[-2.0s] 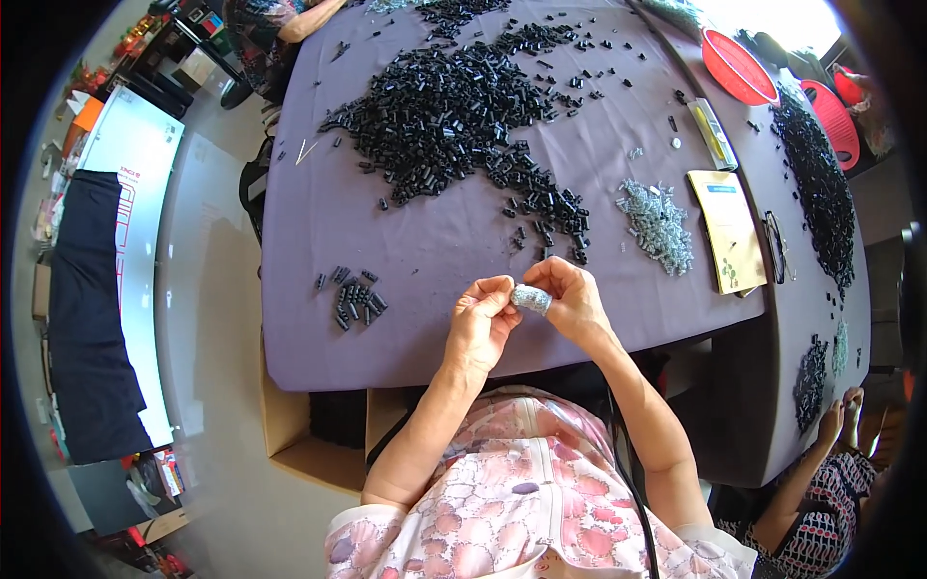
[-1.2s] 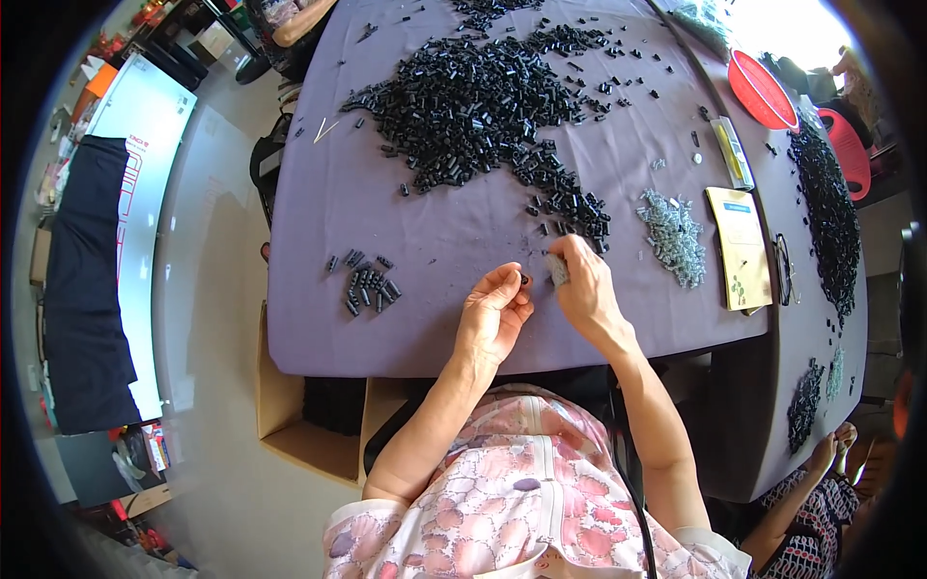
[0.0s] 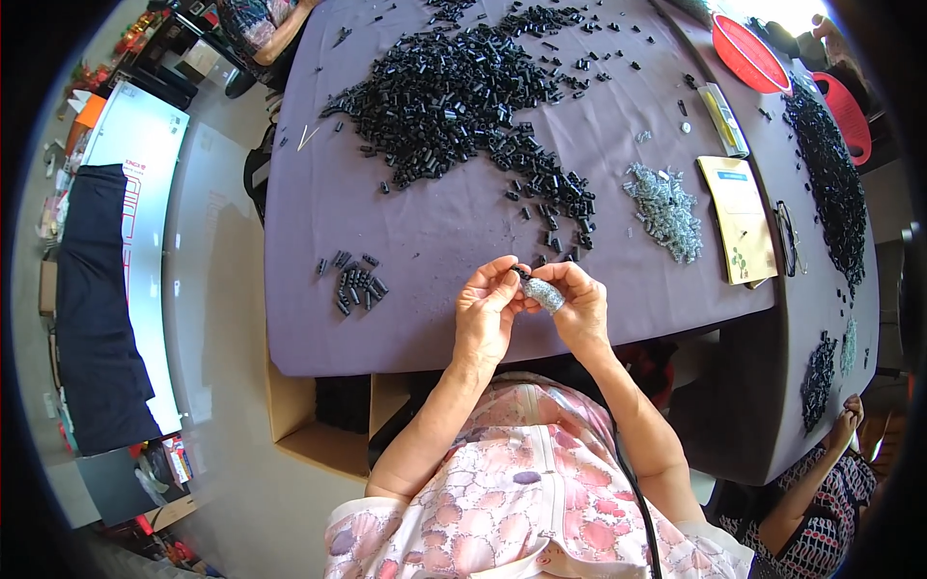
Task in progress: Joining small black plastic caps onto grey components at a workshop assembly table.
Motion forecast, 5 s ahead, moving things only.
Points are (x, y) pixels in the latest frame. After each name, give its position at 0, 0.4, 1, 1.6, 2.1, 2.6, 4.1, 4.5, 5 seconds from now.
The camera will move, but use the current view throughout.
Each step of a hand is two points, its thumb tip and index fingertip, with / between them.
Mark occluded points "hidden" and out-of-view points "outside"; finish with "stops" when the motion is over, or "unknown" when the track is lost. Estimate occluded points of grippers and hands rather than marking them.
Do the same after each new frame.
left hand: (509, 273)/(512, 259) (511, 275)/(512, 261) (509, 270)/(505, 260) (509, 278)/(499, 265) (507, 282)/(502, 267) (505, 284)/(495, 266) (526, 272)/(519, 268) (412, 282)/(407, 276) (342, 278)/(332, 268)
right hand: (534, 285)/(533, 274) (529, 285)/(530, 277) (533, 292)/(532, 279) (514, 303)/(516, 265) (517, 302)/(518, 273) (520, 297)/(518, 274) (528, 295)/(525, 266) (531, 292)/(528, 263) (469, 314)/(439, 266)

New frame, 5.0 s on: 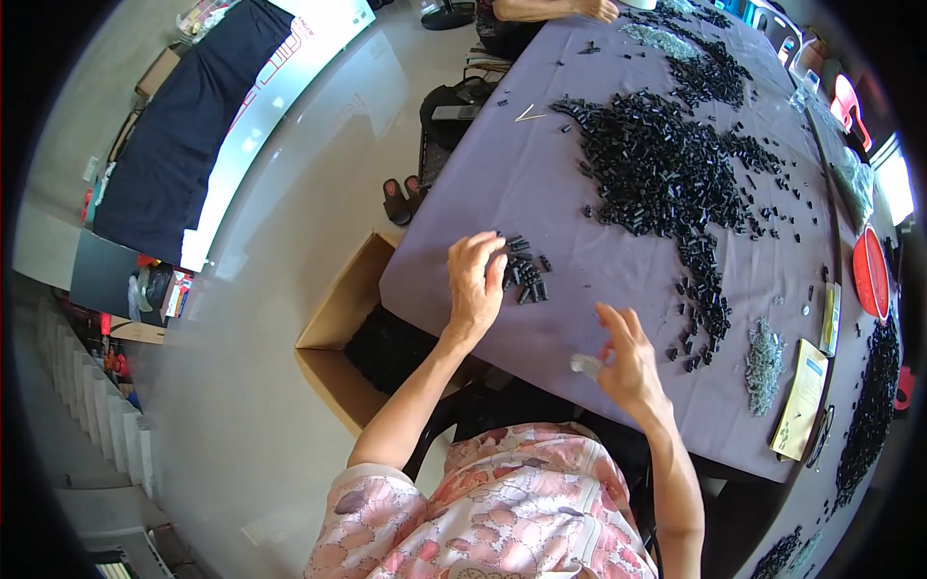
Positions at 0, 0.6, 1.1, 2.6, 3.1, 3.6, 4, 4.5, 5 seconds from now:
small black plastic cap: hidden hidden hidden hidden (679, 291) (670, 301) (666, 300) (676, 333) (667, 361)
left hand: (509, 257)/(507, 243) (552, 302)/(534, 231) (536, 263)/(536, 256) (642, 339)/(648, 336) (668, 299)/(672, 291) (668, 297)/(670, 290) (659, 302)/(666, 290) (668, 337)/(677, 327) (661, 361)/(673, 354)
right hand: (599, 360)/(606, 307) (553, 270)/(539, 247) (584, 299)/(576, 270) (727, 387)/(736, 375) (728, 384)/(734, 374) (720, 402)/(732, 381) (720, 402)/(731, 383) (693, 382)/(703, 364) (674, 381)/(682, 364)

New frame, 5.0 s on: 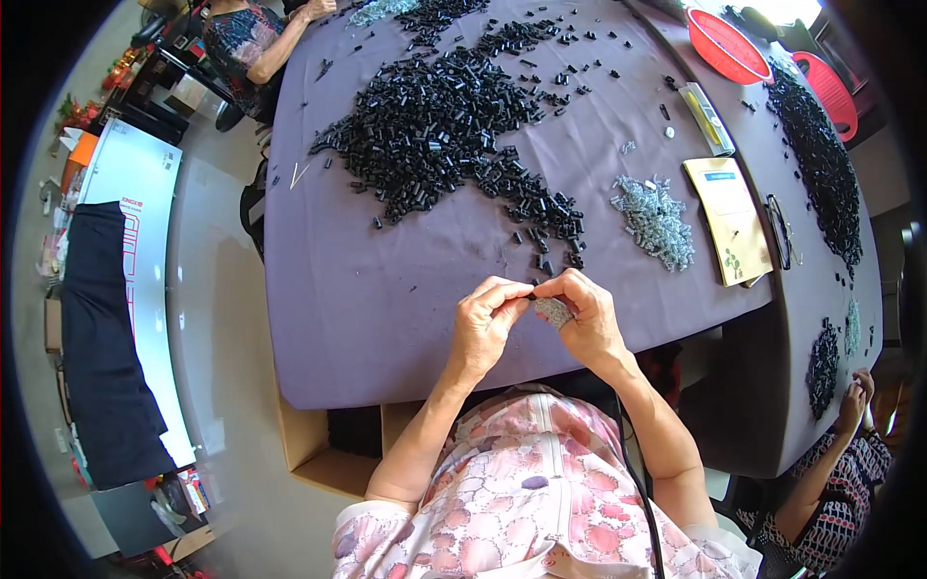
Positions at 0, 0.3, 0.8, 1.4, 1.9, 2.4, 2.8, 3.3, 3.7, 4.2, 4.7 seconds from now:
small black plastic cap: (530, 297) (527, 300) (498, 288) (514, 293) (524, 298) (520, 298) (522, 299) (524, 292) (530, 306) (531, 315) (539, 321)
small black plastic cap: hidden hidden hidden (535, 287) (533, 298) (528, 303) (527, 306) (533, 300) (533, 317) (532, 324) (540, 330)
left hand: (524, 302)/(529, 288) (523, 309)/(529, 297) (494, 295)/(497, 279) (508, 298)/(511, 283) (520, 303)/(521, 289) (515, 300)/(515, 285) (515, 304)/(513, 290) (525, 302)/(522, 279) (525, 309)/(516, 284) (519, 313)/(515, 292) (526, 323)/(522, 298)
right hand: (552, 309)/(543, 291) (537, 309)/(535, 291) (522, 240)/(521, 235) (540, 291)/(538, 287) (541, 310)/(539, 297) (537, 313)/(533, 303) (534, 314)/(531, 307) (534, 314)/(547, 305) (523, 334)/(523, 292) (520, 341)/(522, 304) (526, 342)/(531, 309)

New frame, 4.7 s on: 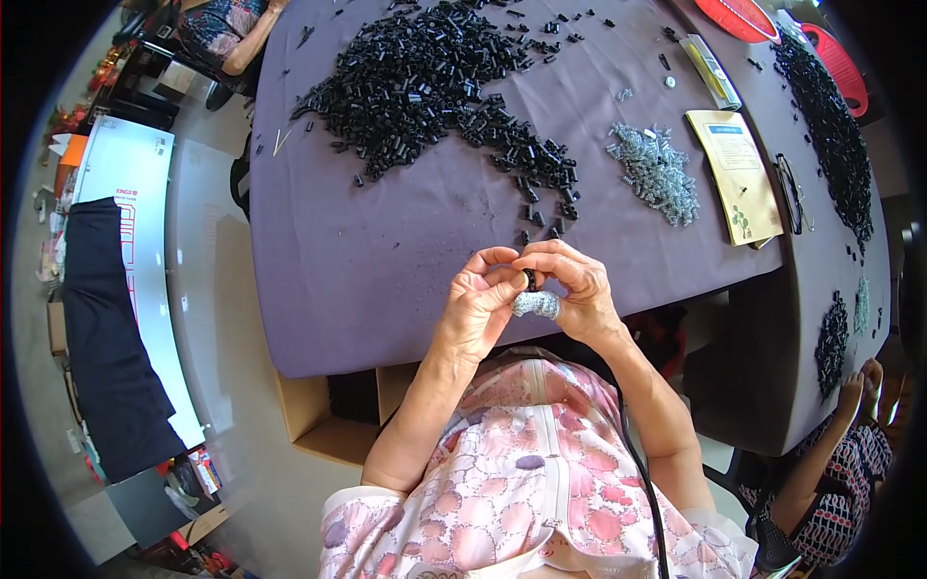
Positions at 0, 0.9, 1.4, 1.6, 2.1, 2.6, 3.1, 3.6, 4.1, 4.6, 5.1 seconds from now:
small black plastic cap: (529, 275) (391, 253) (367, 267) stops
bunch of black plastic caps: (547, 165) (547, 165) (547, 165) (529, 149) (535, 171) (547, 167) stops
small black plastic cap: hidden hidden hidden hidden hidden (490, 178) hidden hidden hidden (562, 239) (576, 242)
left hand: (517, 277)/(512, 251) (393, 265)/(385, 254) (382, 257)/(372, 247) (446, 233)/(442, 221) (459, 181)/(464, 166) (484, 181)/(482, 173) (508, 236)/(511, 218) (511, 257)/(513, 245) (519, 258)/(513, 254) (562, 244)/(562, 238) (573, 243)/(571, 237)
right hand: (516, 298)/(520, 262) (617, 230)/(616, 216) (588, 201)/(570, 175) (541, 180)/(521, 153) (549, 220)/(528, 196) (620, 251)/(611, 228) (640, 199)/(632, 183) (646, 208)/(631, 186) (620, 202)/(615, 185) (599, 232)/(597, 213) (582, 249)/(584, 238)

